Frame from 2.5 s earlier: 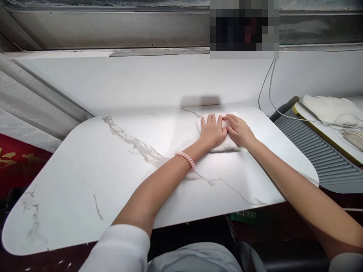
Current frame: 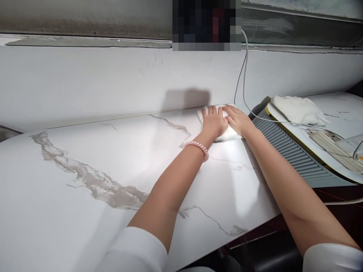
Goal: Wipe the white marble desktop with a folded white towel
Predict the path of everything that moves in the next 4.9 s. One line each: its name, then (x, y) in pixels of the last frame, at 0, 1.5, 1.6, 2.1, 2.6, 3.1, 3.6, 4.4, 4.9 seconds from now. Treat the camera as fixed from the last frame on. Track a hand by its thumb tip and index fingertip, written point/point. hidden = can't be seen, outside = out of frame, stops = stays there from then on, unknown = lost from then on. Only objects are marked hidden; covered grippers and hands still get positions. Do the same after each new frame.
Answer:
folded white towel: (222, 123) (197, 197) (193, 184) (175, 130) (176, 132) (154, 218) (136, 193) (129, 136) (115, 191)
left hand: (223, 116)/(219, 107) (202, 187)/(199, 164) (196, 176)/(194, 156) (175, 123)/(176, 114) (174, 126)/(174, 115) (152, 210)/(156, 181) (131, 184)/(135, 162) (124, 129)/(127, 117) (107, 185)/(116, 163)
right hand: (226, 117)/(220, 109) (204, 186)/(201, 164) (200, 175)/(197, 156) (180, 123)/(177, 114) (178, 127)/(177, 116) (156, 212)/(157, 181) (136, 184)/(137, 162) (130, 128)/(129, 118) (112, 187)/(118, 163)

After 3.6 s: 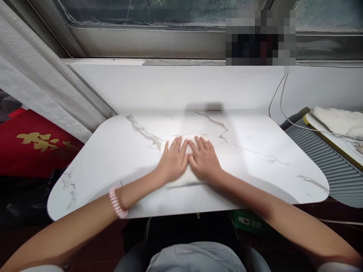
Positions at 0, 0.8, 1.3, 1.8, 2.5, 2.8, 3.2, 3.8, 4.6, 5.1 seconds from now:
folded white towel: (187, 162) (180, 125) (173, 157) (153, 187) (142, 128) (130, 126) (118, 141) (108, 193) (149, 133) (161, 126)
left hand: (186, 154)/(186, 141) (178, 119)/(180, 112) (172, 151)/(175, 139) (151, 179)/(155, 162) (141, 122)/(143, 114) (130, 120)/(133, 113) (115, 134)/(120, 126) (105, 185)/(113, 166) (147, 127)/(148, 120) (158, 120)/(159, 113)
right hand: (190, 154)/(188, 141) (183, 118)/(182, 112) (175, 153)/(177, 139) (153, 184)/(155, 163) (144, 121)/(143, 116) (132, 120)/(134, 113) (115, 136)/(121, 125) (104, 190)/(111, 168) (150, 129)/(148, 120) (163, 121)/(161, 114)

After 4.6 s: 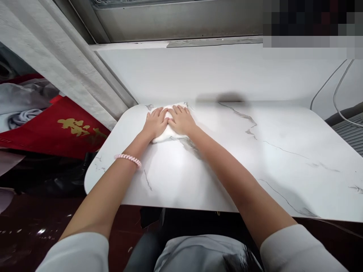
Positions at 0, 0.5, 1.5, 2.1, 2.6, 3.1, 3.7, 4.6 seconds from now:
folded white towel: (169, 123) (181, 116) (213, 183) (215, 120) (218, 118) (239, 163) (271, 164) (265, 124)
left hand: (167, 117)/(168, 110) (179, 109)/(179, 102) (215, 175)/(212, 155) (216, 112)/(216, 105) (218, 112)/(217, 104) (243, 155)/(238, 139) (282, 158)/(275, 142) (270, 117)/(265, 108)
right hand: (170, 119)/(168, 110) (183, 111)/(181, 103) (219, 178)/(213, 157) (220, 115)/(217, 106) (223, 115)/(218, 106) (245, 158)/(238, 141) (282, 160)/(274, 145) (271, 120)/(266, 110)

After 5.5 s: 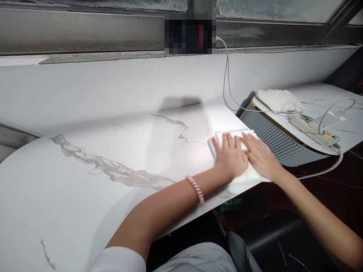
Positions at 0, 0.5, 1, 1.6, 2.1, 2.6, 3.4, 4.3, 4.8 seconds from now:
folded white towel: (240, 159) (217, 121) (205, 114) (206, 132) (200, 176) (188, 154) (175, 125) (160, 197) (136, 151)
left hand: (242, 149)/(235, 136) (217, 114)/(214, 108) (208, 107)/(206, 102) (209, 125)/(206, 117) (204, 167)/(199, 150) (189, 146)/(186, 134) (173, 119)/(173, 112) (158, 188)/(158, 166) (127, 138)/(128, 131)
right hand: (244, 150)/(236, 140) (220, 115)/(214, 109) (211, 107)/(206, 103) (211, 126)/(207, 118) (206, 165)/(200, 151) (193, 144)/(188, 135) (178, 118)/(174, 112) (161, 188)/(160, 166) (135, 139)/(135, 132)

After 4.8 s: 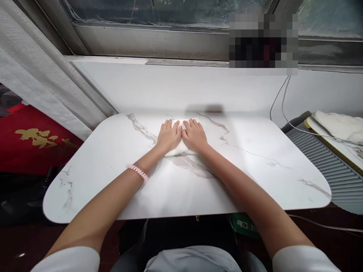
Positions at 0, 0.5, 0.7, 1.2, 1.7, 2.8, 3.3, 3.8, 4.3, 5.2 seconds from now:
folded white towel: (181, 139) (179, 124) (179, 129) (165, 183) (149, 159) (122, 132) (109, 167) (133, 197) (151, 139) (160, 132)
left hand: (179, 127)/(178, 122) (177, 116)/(177, 111) (177, 121)/(177, 114) (160, 169)/(164, 155) (144, 148)/(148, 138) (118, 123)/(122, 117) (104, 158)/(111, 145) (127, 184)/(133, 165) (147, 131)/(148, 123) (160, 124)/(160, 117)
right hand: (185, 129)/(183, 124) (182, 118)/(182, 113) (182, 123)/(182, 116) (160, 184)/(163, 162) (145, 154)/(149, 139) (119, 128)/(124, 117) (106, 167)/(111, 147) (130, 195)/(130, 170) (151, 132)/(149, 124) (163, 129)/(162, 120)

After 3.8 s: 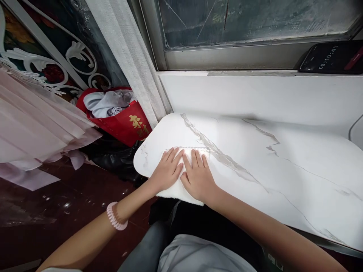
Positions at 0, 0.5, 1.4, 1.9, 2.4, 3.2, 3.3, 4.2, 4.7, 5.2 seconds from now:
folded white towel: (183, 175) (197, 136) (205, 131) (213, 168) (233, 169) (249, 136) (251, 142) (288, 174) (293, 138) (295, 140)
left hand: (181, 163)/(184, 152) (196, 128)/(196, 122) (206, 124)/(206, 118) (215, 159)/(215, 147) (232, 159)/(233, 149) (249, 128)/(249, 122) (253, 133)/(252, 126) (299, 162)/(293, 153) (298, 131)/(295, 126) (306, 136)/(304, 128)
right hand: (183, 172)/(183, 154) (199, 129)/(197, 123) (209, 129)/(208, 121) (216, 167)/(215, 153) (234, 162)/(234, 151) (252, 130)/(251, 122) (255, 135)/(255, 127) (295, 168)/(293, 155) (302, 134)/(297, 125) (308, 137)/(303, 130)

